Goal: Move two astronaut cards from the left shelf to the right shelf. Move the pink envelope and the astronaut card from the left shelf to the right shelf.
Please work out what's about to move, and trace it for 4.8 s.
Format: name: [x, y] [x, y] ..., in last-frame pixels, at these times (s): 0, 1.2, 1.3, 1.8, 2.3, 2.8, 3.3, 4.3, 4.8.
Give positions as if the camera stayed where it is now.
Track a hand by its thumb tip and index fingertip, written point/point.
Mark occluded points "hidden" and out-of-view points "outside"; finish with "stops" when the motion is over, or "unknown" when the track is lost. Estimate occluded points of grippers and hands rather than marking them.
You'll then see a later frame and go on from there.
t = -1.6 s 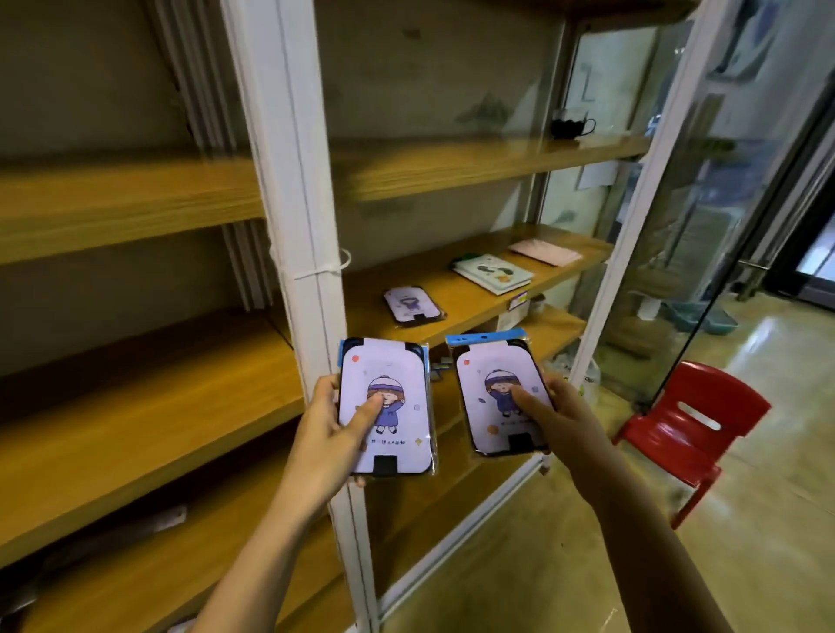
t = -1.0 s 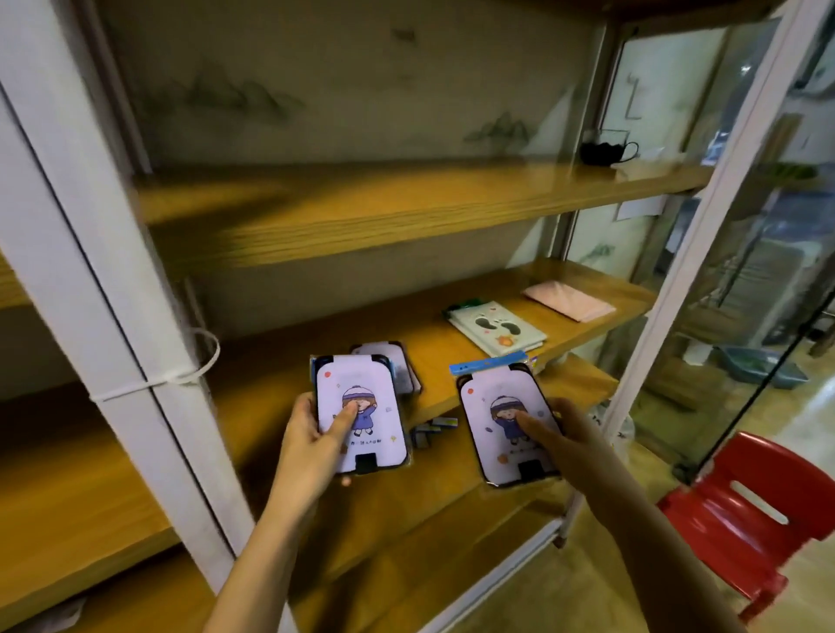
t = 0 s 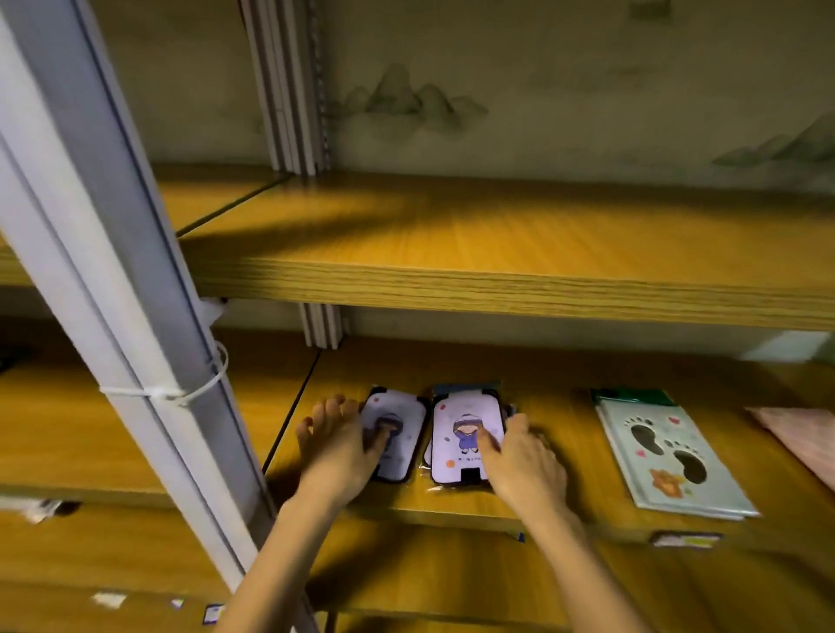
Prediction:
left hand: [388, 422]/[363, 402] outside outside outside outside outside outside outside outside
right hand: [478, 424]/[507, 420] outside/[38, 612] outside outside outside outside outside outside outside

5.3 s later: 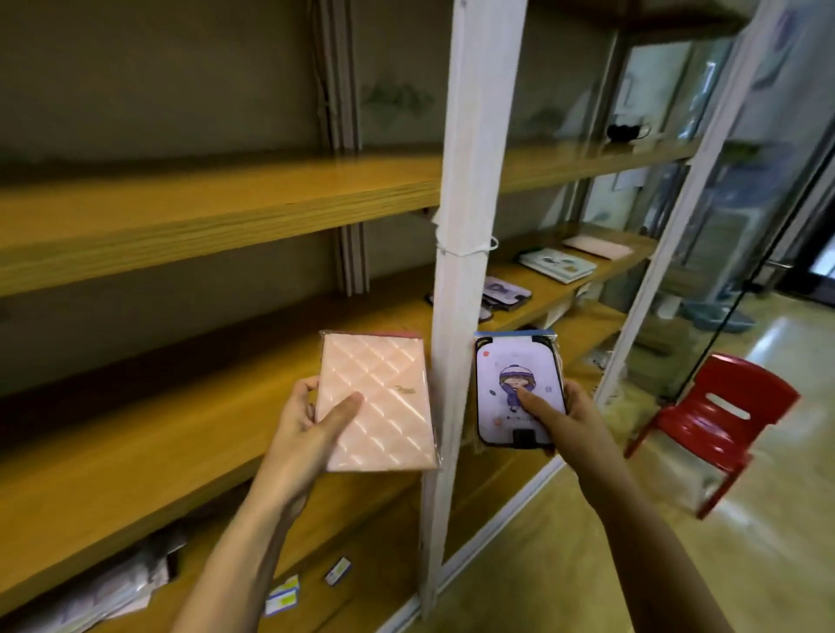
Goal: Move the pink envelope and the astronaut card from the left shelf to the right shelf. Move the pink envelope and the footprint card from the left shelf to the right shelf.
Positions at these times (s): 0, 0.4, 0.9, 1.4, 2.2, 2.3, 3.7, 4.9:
purple astronaut card: [518, 389] [643, 360] [612, 306] [512, 277] [509, 283] stops
pink quilted envelope: [377, 401] [538, 372] [533, 302] [486, 282] [566, 246] [582, 241] [599, 243] [599, 243]
left hand: [359, 392]/[339, 370] [530, 362]/[505, 346] [530, 293]/[510, 283] [490, 268]/[443, 268] [571, 238]/[561, 236] [588, 233]/[576, 231] [590, 271]/[571, 277] [421, 485]/[364, 509]
right hand: [518, 388]/[529, 382] [645, 354]/[647, 352] [616, 302]/[611, 307] [519, 268]/[515, 272] [603, 240]/[595, 241] [617, 237]/[607, 236] [600, 249]/[587, 249] [422, 431]/[384, 423]

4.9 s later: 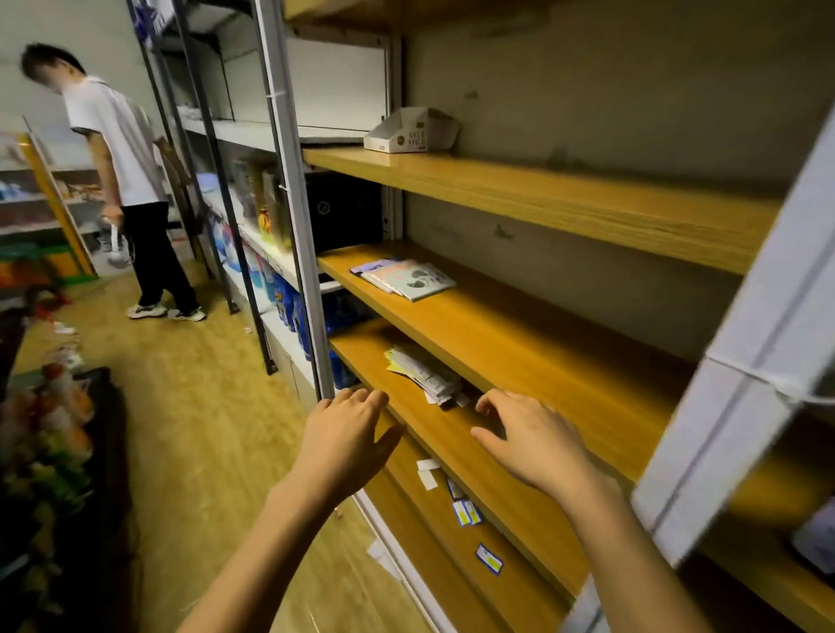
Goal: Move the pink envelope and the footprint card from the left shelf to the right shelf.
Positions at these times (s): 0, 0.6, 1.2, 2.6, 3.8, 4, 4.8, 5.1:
pink quilted envelope: [389, 273] [389, 273] [389, 273] [395, 258] [379, 313] [412, 362] outside outside
Happy Day footprint card: [419, 279] [419, 279] [413, 275] [446, 294] [406, 411] [452, 529] hidden hidden
left hand: [412, 415]/[396, 384] [357, 301]/[352, 289] [336, 257]/[344, 250] [399, 260]/[397, 258] [404, 317]/[415, 316] [437, 363]/[456, 366] outside outside
right hand: [467, 419]/[470, 392] [406, 303]/[419, 296] [392, 261]/[432, 285] [443, 280]/[455, 279] [372, 390]/[430, 413] [414, 510]/[488, 536] unknown

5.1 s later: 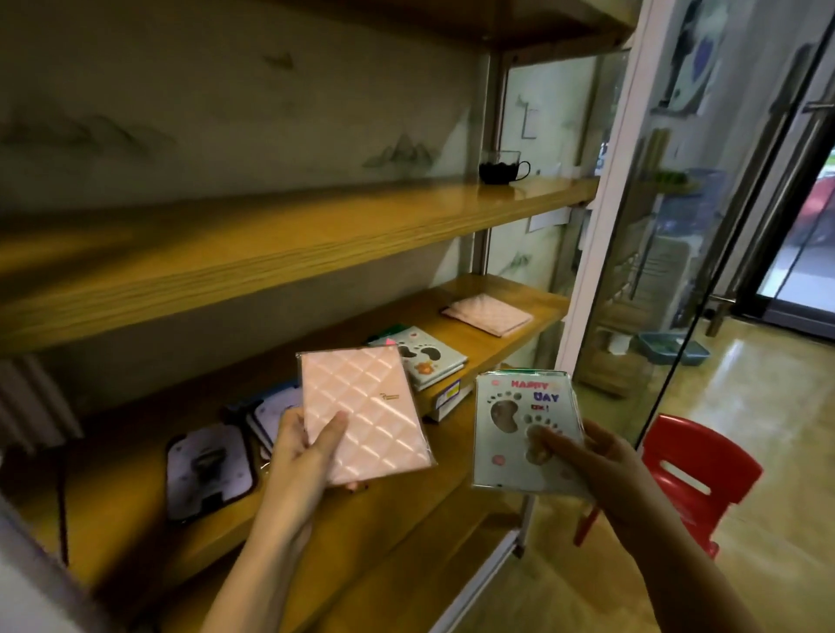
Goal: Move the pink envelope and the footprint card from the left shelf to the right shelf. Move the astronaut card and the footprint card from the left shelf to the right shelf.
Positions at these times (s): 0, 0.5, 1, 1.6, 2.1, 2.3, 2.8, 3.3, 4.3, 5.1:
pink quilted envelope: [364, 414] [377, 370] [398, 349] [456, 311] [487, 310] stops
Happy Day footprint card: [528, 431] [472, 346] [424, 342] [418, 353] stops
left hand: [345, 410]/[334, 400] [372, 368]/[362, 367] [406, 346]/[385, 347] [462, 301]/[450, 304] [492, 295]/[478, 298] [492, 295]/[464, 298] [497, 383]/[470, 393] outside unknown
right hand: [543, 439]/[539, 423] [479, 344]/[480, 340] [430, 329]/[431, 330] [516, 304]/[501, 300] [545, 275]/[529, 275] [536, 281]/[519, 281] [508, 332]/[482, 333] [431, 522]/[371, 529] unknown

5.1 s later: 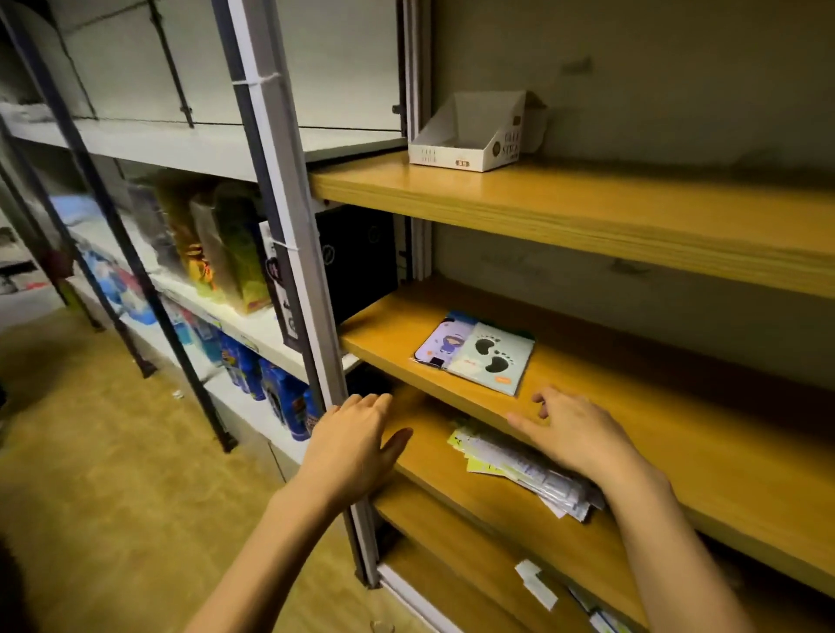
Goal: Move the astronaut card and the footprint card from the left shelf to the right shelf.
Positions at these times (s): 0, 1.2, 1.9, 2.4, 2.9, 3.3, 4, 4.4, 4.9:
footprint card with white bear: [492, 358] [540, 344] [590, 426] outside hidden hidden hidden hidden hidden
purple astronaut card: [445, 341] [451, 336] [484, 337] [705, 482] outside hidden outside outside outside
left hand: [419, 418]/[404, 392] [478, 345]/[443, 311] [490, 333]/[490, 317] [729, 475]/[719, 450] unknown
right hand: [502, 405]/[525, 390] [537, 334]/[555, 338] [593, 413]/[624, 420] outside unknown

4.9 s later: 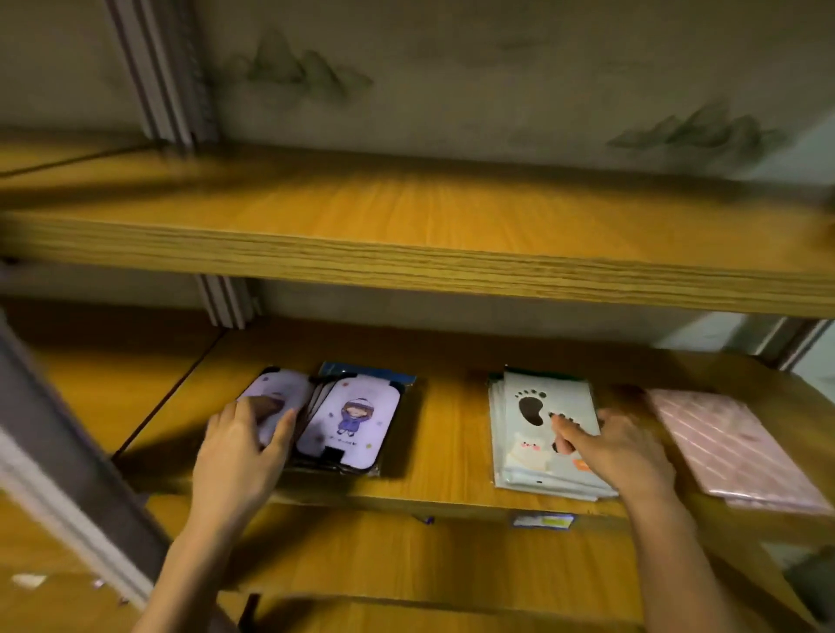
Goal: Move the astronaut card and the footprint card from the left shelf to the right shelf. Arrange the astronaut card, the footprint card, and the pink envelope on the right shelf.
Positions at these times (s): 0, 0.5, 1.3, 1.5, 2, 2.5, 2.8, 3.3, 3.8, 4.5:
purple astronaut card: [271, 398] [271, 398] [271, 398] [271, 398] [263, 408] [257, 405] [261, 407] [338, 411] [324, 412] [321, 402]
purple astronaut card: [352, 418] [352, 418] [361, 408] [418, 405] [451, 418] [402, 411] [389, 409] [380, 402] [389, 404] [389, 404]
left hand: [292, 411]/[271, 406] [304, 418]/[307, 408] [345, 421]/[333, 390] [376, 419]/[373, 380] [309, 407]/[297, 384] [280, 433]/[230, 389] [273, 433]/[238, 387] [313, 398]/[306, 385] [332, 448]/[301, 376] [345, 437]/[337, 358]
right hand: [541, 415]/[567, 447] [396, 408]/[407, 401] [373, 408]/[405, 391] [419, 397]/[449, 387] [460, 411]/[488, 396] [410, 406]/[443, 395] [383, 395]/[414, 369] [361, 386]/[373, 361] [335, 409]/[351, 372] [423, 397]/[455, 362]

